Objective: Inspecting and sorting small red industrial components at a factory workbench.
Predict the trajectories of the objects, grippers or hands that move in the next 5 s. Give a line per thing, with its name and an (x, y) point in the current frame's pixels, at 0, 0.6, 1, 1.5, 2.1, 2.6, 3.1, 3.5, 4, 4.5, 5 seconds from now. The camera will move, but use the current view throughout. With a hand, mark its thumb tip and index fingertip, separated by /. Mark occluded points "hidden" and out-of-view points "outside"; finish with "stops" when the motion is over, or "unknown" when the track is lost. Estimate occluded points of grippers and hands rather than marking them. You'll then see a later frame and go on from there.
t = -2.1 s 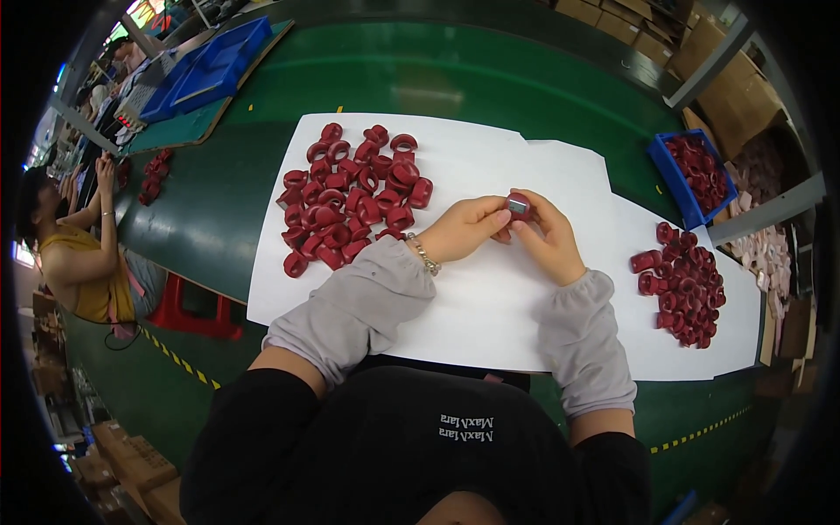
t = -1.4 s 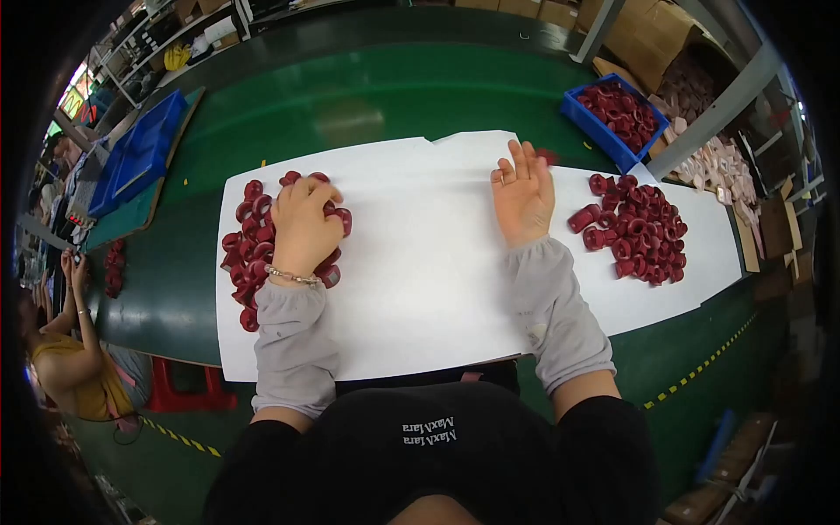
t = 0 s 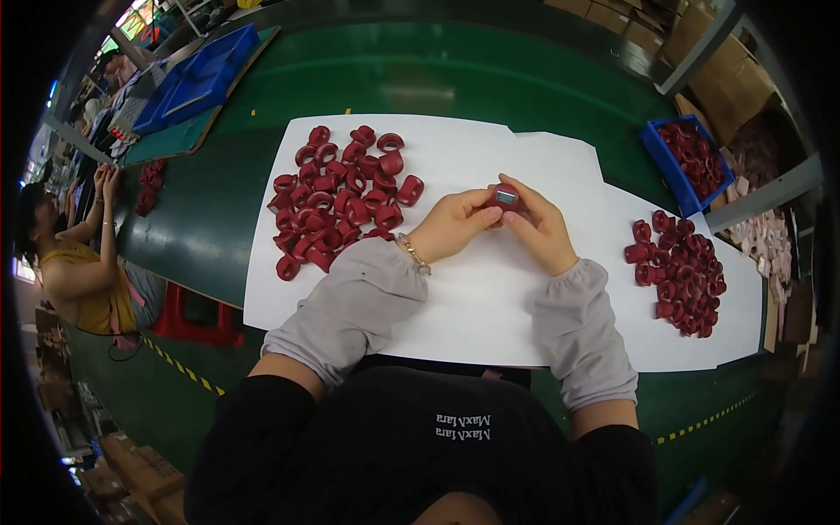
red ring-shaped component: (391, 163) (391, 163) (391, 163) (391, 163) (391, 163) (391, 163) (421, 186) (469, 180) (499, 196) stops
left hand: (497, 212)/(509, 198) (495, 209)/(507, 198) (493, 208)/(503, 205) (497, 209)/(510, 208) (497, 205)/(509, 204) (502, 215)/(505, 208) (420, 197)/(418, 183) (478, 189)/(472, 185) (497, 206)/(500, 195) (494, 204)/(503, 190) (494, 211)/(506, 195)
right hand: (509, 216)/(503, 178) (509, 216)/(503, 179) (507, 215)/(502, 187) (511, 218)/(505, 191) (499, 217)/(501, 187) (509, 211)/(510, 186) (605, 176)/(595, 160) (507, 199)/(494, 193) (509, 205)/(506, 183) (505, 209)/(507, 184) (509, 215)/(502, 179)

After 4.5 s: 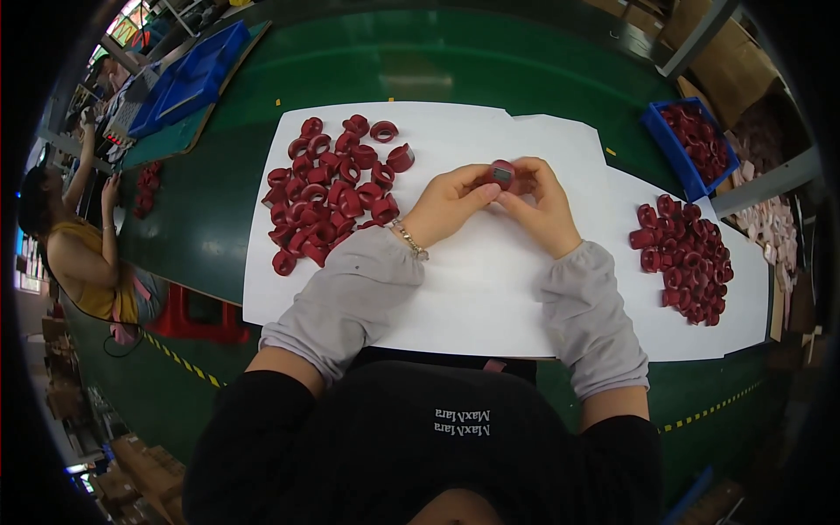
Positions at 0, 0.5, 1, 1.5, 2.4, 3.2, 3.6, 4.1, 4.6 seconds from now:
red ring-shaped component: (400, 159) (400, 159) (400, 159) (400, 153) (493, 175) stops
left hand: (491, 189)/(501, 175) (492, 196)/(504, 180) (497, 195)/(508, 183) (413, 155)/(400, 144) (489, 187)/(502, 175) (488, 187)/(500, 177) stops
right hand: (504, 195)/(504, 168) (508, 201)/(499, 164) (509, 199)/(504, 165) (679, 116)/(668, 105) (501, 193)/(490, 150) (503, 192)/(493, 156) (503, 192)/(494, 162) stops

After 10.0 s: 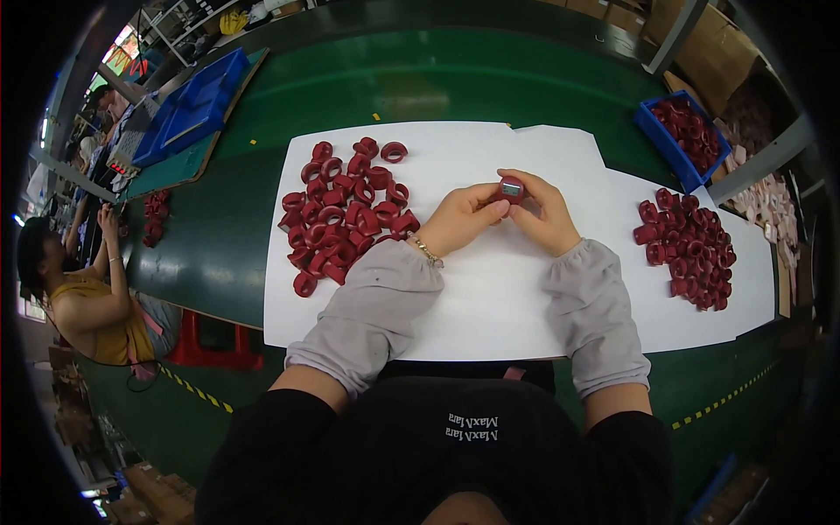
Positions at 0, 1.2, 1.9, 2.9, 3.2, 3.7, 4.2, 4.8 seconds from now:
red ring-shaped component: (511, 189) (509, 185) (514, 185) (520, 175) (528, 185) (513, 182) (512, 186) (515, 188)
left hand: (504, 205)/(513, 193) (500, 198)/(512, 192) (511, 195)/(517, 201) (518, 187)/(523, 184) (522, 199)/(529, 197) (507, 199)/(517, 186) stops
right hand: (516, 209)/(504, 175) (514, 204)/(504, 175) (514, 204)/(511, 174) (540, 182)/(527, 165) (542, 192)/(530, 172) (523, 201)/(516, 171) (518, 204)/(511, 179) (520, 205)/(514, 180)

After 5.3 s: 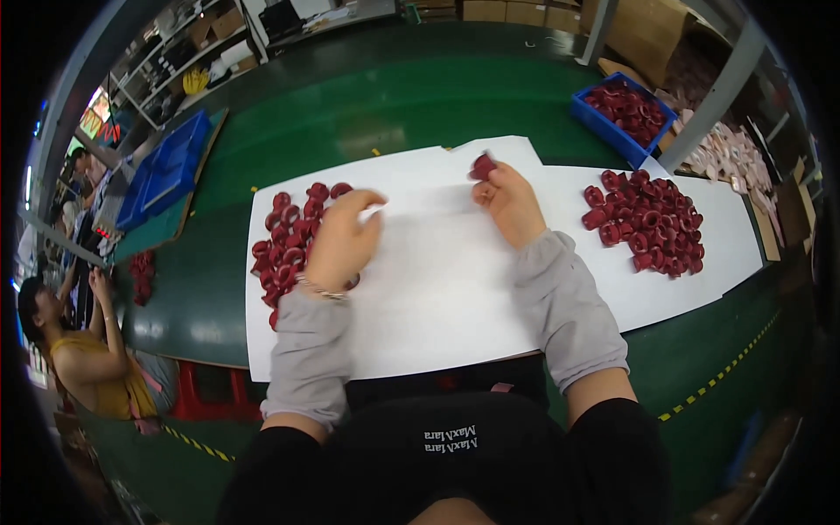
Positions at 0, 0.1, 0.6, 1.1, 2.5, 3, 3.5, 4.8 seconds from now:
red ring-shaped component: (483, 167) (540, 149) (568, 177) stops
red ring-shaped component: hidden (342, 233) (406, 195) (449, 198) (453, 204) (453, 203) (453, 204) (578, 154)
left hand: (375, 218)/(378, 205) (336, 233)/(344, 223) (398, 203)/(403, 195) (442, 212)/(449, 198) (449, 220)/(456, 207) (445, 214)/(456, 208) (443, 212)/(458, 212) (353, 199)/(340, 193)
right hand: (498, 175)/(482, 164) (546, 158)/(527, 140) (471, 187)/(458, 174) (455, 216)/(446, 184) unknown

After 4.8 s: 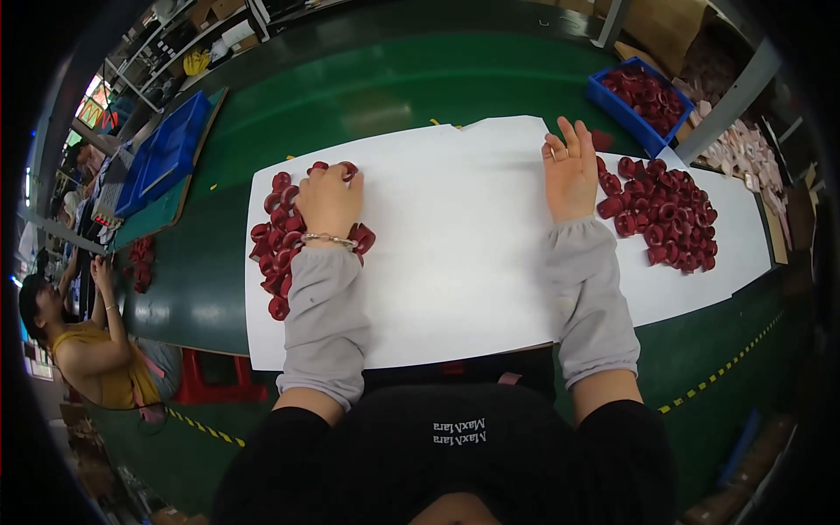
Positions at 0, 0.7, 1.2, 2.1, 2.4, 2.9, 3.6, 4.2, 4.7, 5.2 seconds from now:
red ring-shaped component: (348, 171) (464, 173) hidden hidden hidden hidden hidden hidden hidden hidden
red ring-shaped component: hidden (466, 203) (482, 225) (453, 176) (459, 174) (462, 179) (465, 180) (466, 181) (467, 182) (474, 181)
left hand: (359, 177)/(346, 170) (462, 180)/(468, 187) (476, 203)/(483, 219) (442, 176)/(444, 170) (456, 187)/(460, 173) (460, 193)/(469, 182) (461, 194)/(469, 181) (462, 195)/(472, 183) (462, 197)/(472, 185) (456, 188)/(463, 184)
right hand: (574, 136)/(562, 123) (475, 181)/(459, 189) (547, 130)/(539, 120) (468, 193)/(463, 177) (472, 191)/(471, 171) (471, 195)/(461, 164) (473, 196)/(463, 166) (471, 200)/(463, 168) (472, 201)/(463, 171) (479, 197)/(470, 176)

